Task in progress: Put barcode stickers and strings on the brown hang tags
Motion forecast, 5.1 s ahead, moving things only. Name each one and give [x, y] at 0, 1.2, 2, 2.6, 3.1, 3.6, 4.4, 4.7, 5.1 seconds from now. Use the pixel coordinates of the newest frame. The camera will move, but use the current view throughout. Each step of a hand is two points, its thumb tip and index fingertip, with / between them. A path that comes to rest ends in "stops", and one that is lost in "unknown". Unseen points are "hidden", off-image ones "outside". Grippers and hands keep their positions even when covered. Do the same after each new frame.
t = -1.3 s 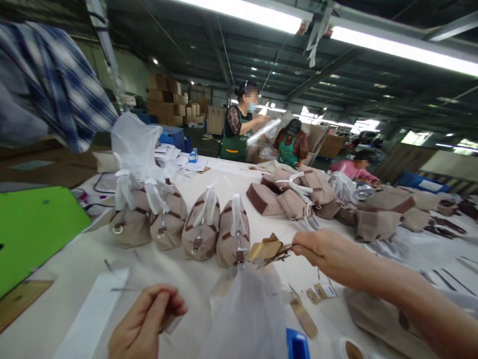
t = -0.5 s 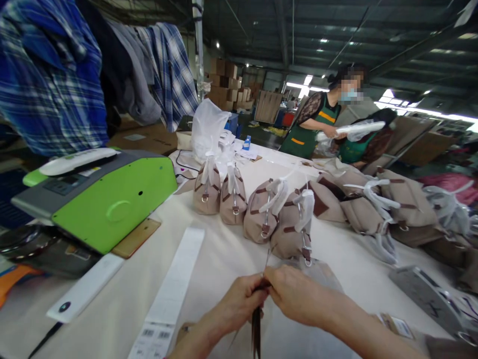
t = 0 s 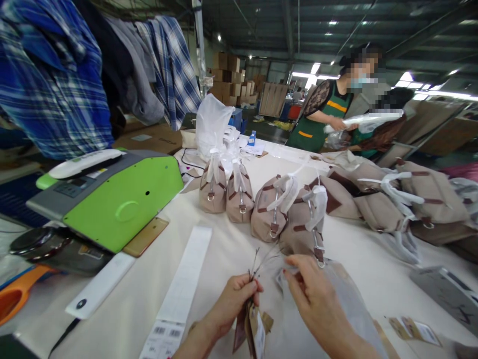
bunch of brown hang tags with strings: [252, 322] [229, 339] [244, 322] [247, 322] [249, 325] [252, 329] [250, 327] [244, 322] [239, 317]
left hand: [261, 282]/[262, 292] [238, 297]/[238, 311] [251, 287]/[252, 294] [258, 302]/[258, 309] unknown
right hand: [288, 273]/[281, 264] [265, 280]/[259, 282] [256, 299]/[252, 311] [250, 304]/[251, 310] unknown

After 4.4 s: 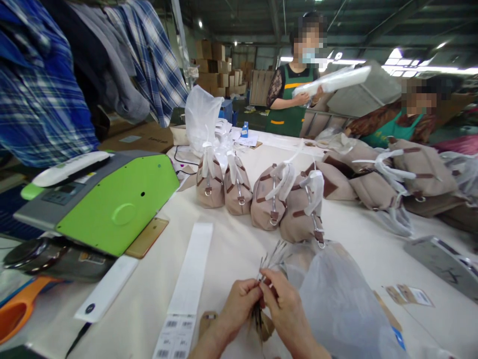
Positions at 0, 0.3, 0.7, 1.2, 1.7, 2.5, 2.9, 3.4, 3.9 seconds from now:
bunch of brown hang tags with strings: [259, 311] [252, 308] [247, 304] [240, 302] [236, 294] [224, 276] [239, 289] stops
left hand: [268, 287]/[264, 301] [252, 274]/[254, 282] [245, 269]/[244, 275] [236, 264]/[236, 269] [228, 260]/[228, 264] [217, 251]/[219, 255] [240, 263]/[242, 270] [245, 268]/[249, 271] [240, 265]/[241, 275]
right hand: [266, 283]/[259, 279] [270, 308]/[265, 315] [269, 324]/[262, 318] [258, 308]/[247, 298] [257, 297]/[251, 302] [275, 303]/[277, 317] [260, 287]/[259, 298] [254, 286]/[253, 298] [259, 286]/[253, 282]

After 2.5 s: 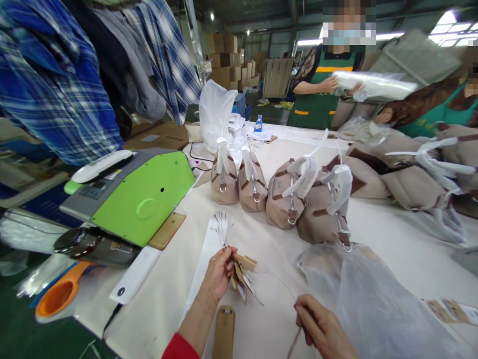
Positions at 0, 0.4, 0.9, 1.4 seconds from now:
bunch of brown hang tags with strings: [240, 273] [256, 287] stops
left hand: [233, 247]/[234, 251] [257, 262]/[259, 268] [262, 266]/[266, 270] [256, 263]/[257, 273]
right hand: [293, 305]/[295, 320] [277, 287]/[277, 298] [271, 285]/[270, 297] [276, 286]/[270, 281]

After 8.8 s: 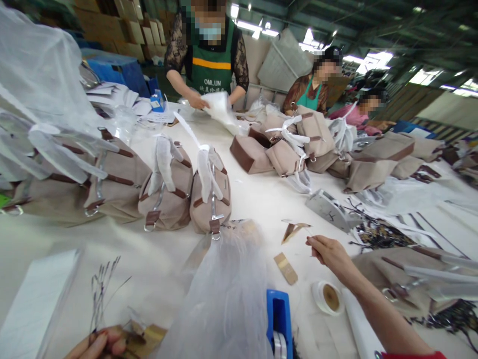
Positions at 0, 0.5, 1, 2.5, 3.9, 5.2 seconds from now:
bunch of brown hang tags with strings: hidden hidden hidden [72, 358] [73, 349] [60, 356]
brown hang tag with barcode and string: [294, 231] [297, 271] [317, 266] outside [103, 355] outside
right hand: [301, 244]/[303, 251] [289, 293]/[292, 292] [311, 261]/[316, 280] [107, 308]/[105, 314] [71, 319]/[88, 303] [56, 305]/[83, 307]

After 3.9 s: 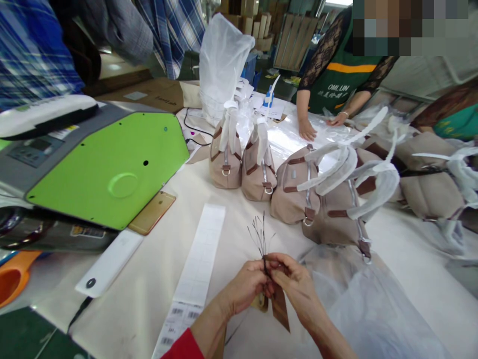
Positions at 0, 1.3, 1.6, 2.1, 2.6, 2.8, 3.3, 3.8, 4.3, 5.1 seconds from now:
bunch of brown hang tags with strings: [269, 291] [270, 293] [270, 294] [269, 293] [265, 289] [261, 284] [260, 269] [272, 283] [283, 297] [256, 309]
brown hang tag with barcode and string: [280, 307] [280, 308] [279, 309] [278, 306] [274, 299] [272, 294] hidden hidden hidden hidden
left hand: [269, 284]/[279, 274] [277, 272]/[278, 281] [278, 271]/[279, 283] [276, 266]/[279, 280] [268, 258]/[270, 263] [264, 257]/[267, 262] [267, 278]/[275, 285] [281, 300]/[285, 300] [271, 325]/[284, 331] [250, 264]/[254, 263]
right hand: [270, 269]/[267, 260] [269, 256]/[274, 264] [265, 256]/[269, 257] [271, 253]/[274, 263] [275, 253]/[277, 260] [276, 253]/[279, 260] [280, 256]/[279, 262] [289, 272]/[286, 276] [296, 277]/[291, 280] [274, 314]/[270, 324]

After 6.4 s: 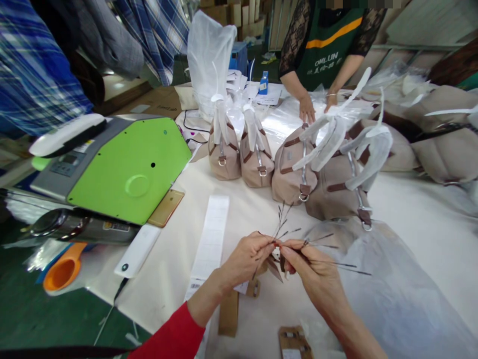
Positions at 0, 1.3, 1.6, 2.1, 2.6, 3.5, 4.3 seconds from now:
bunch of brown hang tags with strings: [267, 267] [268, 273] [270, 275] [268, 271] [263, 263] [256, 247] [254, 243]
left hand: [276, 245]/[283, 253] [281, 245]/[280, 257] [281, 248]/[279, 260] [277, 246]/[278, 256] [266, 235]/[268, 242] [250, 218]/[252, 226] [234, 213]/[241, 216]
right hand: [284, 248]/[280, 251] [280, 247]/[274, 242] [281, 244]/[276, 247] [335, 227]/[329, 227] [373, 246]/[381, 249] [295, 289]/[295, 301] [260, 257]/[259, 260]

